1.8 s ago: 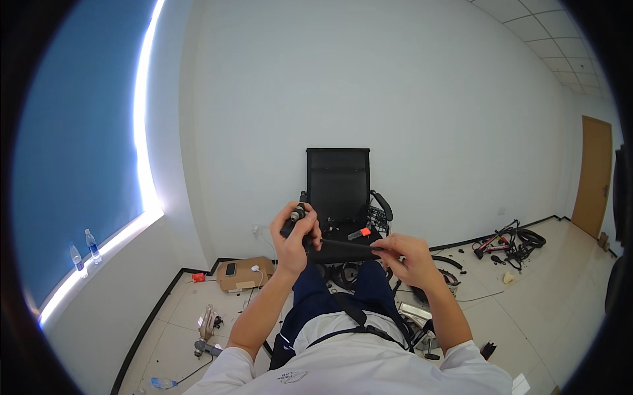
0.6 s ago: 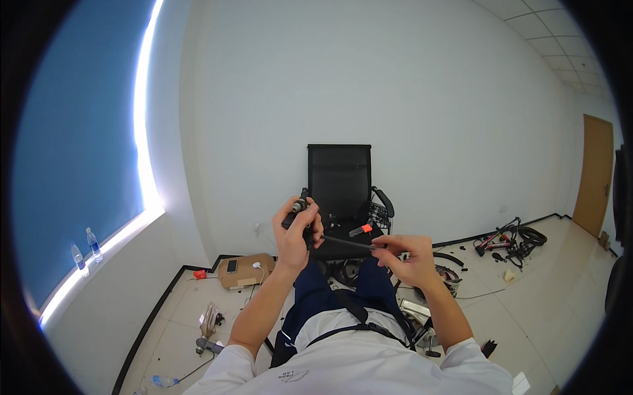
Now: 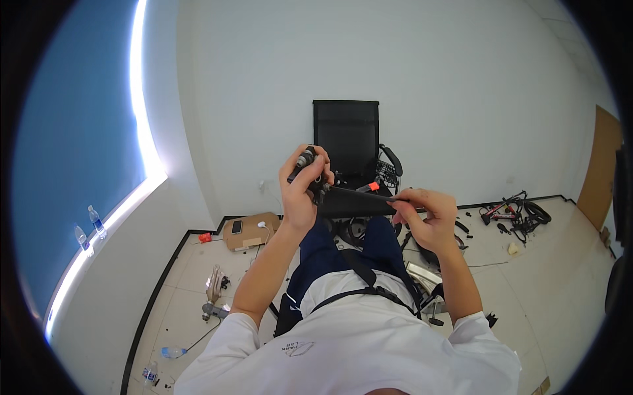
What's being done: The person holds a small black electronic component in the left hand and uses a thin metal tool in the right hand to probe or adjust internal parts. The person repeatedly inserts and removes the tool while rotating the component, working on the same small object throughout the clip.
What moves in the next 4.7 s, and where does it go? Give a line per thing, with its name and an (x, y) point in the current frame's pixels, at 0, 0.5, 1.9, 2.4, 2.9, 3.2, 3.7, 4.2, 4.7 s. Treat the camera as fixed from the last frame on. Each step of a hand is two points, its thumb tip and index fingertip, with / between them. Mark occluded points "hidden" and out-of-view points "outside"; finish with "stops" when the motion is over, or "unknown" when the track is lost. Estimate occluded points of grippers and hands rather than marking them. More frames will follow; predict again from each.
small black component with silver fitting: (309, 175) (305, 178) (303, 174) (307, 170) (304, 176) (299, 176) (290, 171) (305, 178) (301, 172)
left hand: (318, 158)/(323, 161) (315, 164)/(319, 165) (314, 160)/(319, 163) (318, 157)/(324, 162) (318, 164)/(321, 166) (312, 163)/(318, 164) (299, 156)/(306, 158) (320, 166)/(324, 168) (311, 160)/(317, 164)
right hand: (396, 205)/(395, 198) (394, 209)/(392, 205) (399, 210)/(387, 192) (405, 203)/(392, 190) (399, 207)/(382, 196) (400, 203)/(383, 199) (390, 214)/(378, 197) (401, 194)/(390, 182) (396, 199)/(389, 197)

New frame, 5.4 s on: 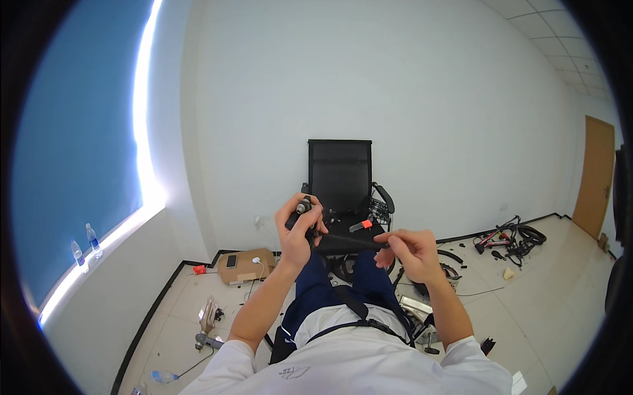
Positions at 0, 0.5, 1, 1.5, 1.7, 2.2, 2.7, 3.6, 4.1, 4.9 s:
right hand: (392, 243)/(379, 234) (393, 236)/(384, 244) (379, 246)/(374, 238) (380, 251)/(368, 238) (384, 250)/(370, 242) (390, 239)/(376, 245) (387, 251)/(381, 242) (384, 243)/(378, 234) (386, 251)/(377, 245) (383, 244)/(379, 233)

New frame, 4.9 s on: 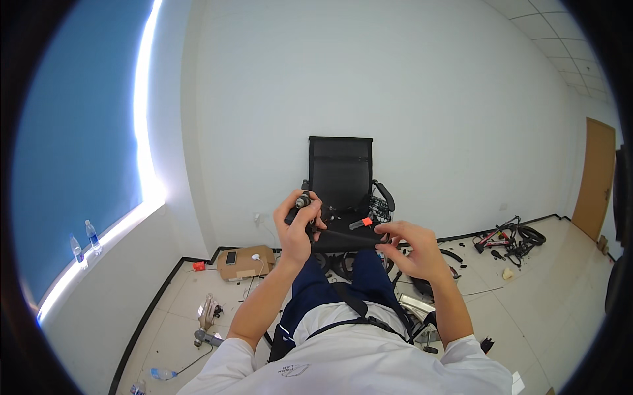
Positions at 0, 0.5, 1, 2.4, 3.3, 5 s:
small black component with silver fitting: (303, 210) (306, 218) hidden (305, 222) (302, 218) (340, 235)
metal hex key: (355, 236) (356, 234) (357, 240) (357, 246) (355, 234) (370, 263)
right hand: (385, 244)/(380, 232) (383, 245)/(374, 233) (389, 258)/(372, 240) (388, 244)/(381, 254) (385, 243)/(374, 227) (370, 292)/(382, 271)

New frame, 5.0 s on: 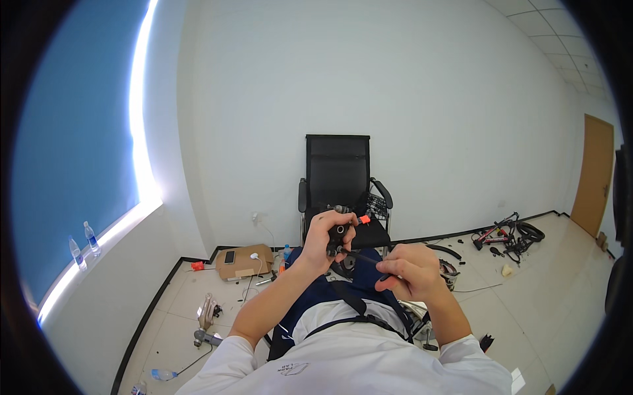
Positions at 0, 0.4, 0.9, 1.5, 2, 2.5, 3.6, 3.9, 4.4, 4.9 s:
small black component with silver fitting: (337, 232) (318, 224) (313, 218) (289, 217) (287, 229) (294, 214) (284, 214) (281, 214) (285, 215) (286, 215)
metal hex key: (368, 260) (358, 255) (361, 250) (347, 233) stops
left hand: (344, 213)/(353, 223) (323, 205)/(334, 208) (322, 207)/(330, 209) (299, 207)/(304, 204) (298, 224)/(300, 214) (304, 204)/(310, 203) (294, 204)/(299, 201) (292, 204)/(297, 200) (295, 206)/(299, 202) (297, 206)/(302, 201)
right hand: (369, 289)/(381, 268) (371, 293)/(379, 270) (371, 263)/(377, 256) (377, 258)/(363, 236) (375, 247)/(366, 248) (380, 244)/(371, 235) (380, 242)/(371, 227) (381, 239)/(374, 232) (377, 240)/(373, 226) (378, 241)/(376, 226)

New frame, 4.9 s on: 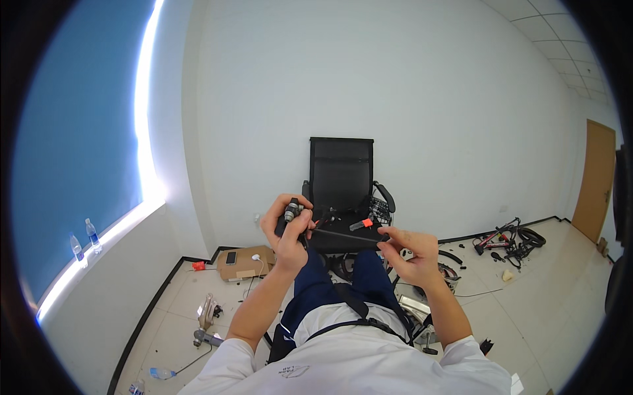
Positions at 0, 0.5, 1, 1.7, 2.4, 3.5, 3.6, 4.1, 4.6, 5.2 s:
right hand: (382, 246)/(380, 231) (384, 248)/(379, 240) (378, 253)/(378, 250) (379, 253)/(371, 251) (379, 245)/(375, 233) (383, 241)/(379, 248) (381, 243)/(380, 243) (380, 255)/(372, 238) (380, 254)/(377, 261) (385, 234)/(381, 228)

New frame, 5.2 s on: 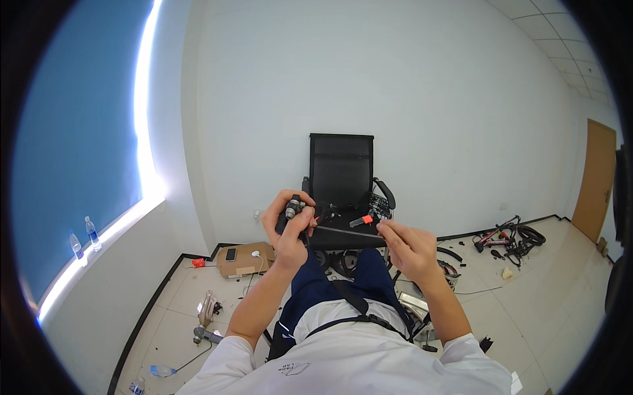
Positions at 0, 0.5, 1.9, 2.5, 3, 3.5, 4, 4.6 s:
right hand: (386, 232)/(382, 226) (387, 248)/(377, 234) (378, 244)/(381, 240) (388, 244)/(382, 246) (386, 239)/(378, 235) (383, 243)/(381, 237) (382, 243)/(374, 235) (378, 252)/(369, 240)

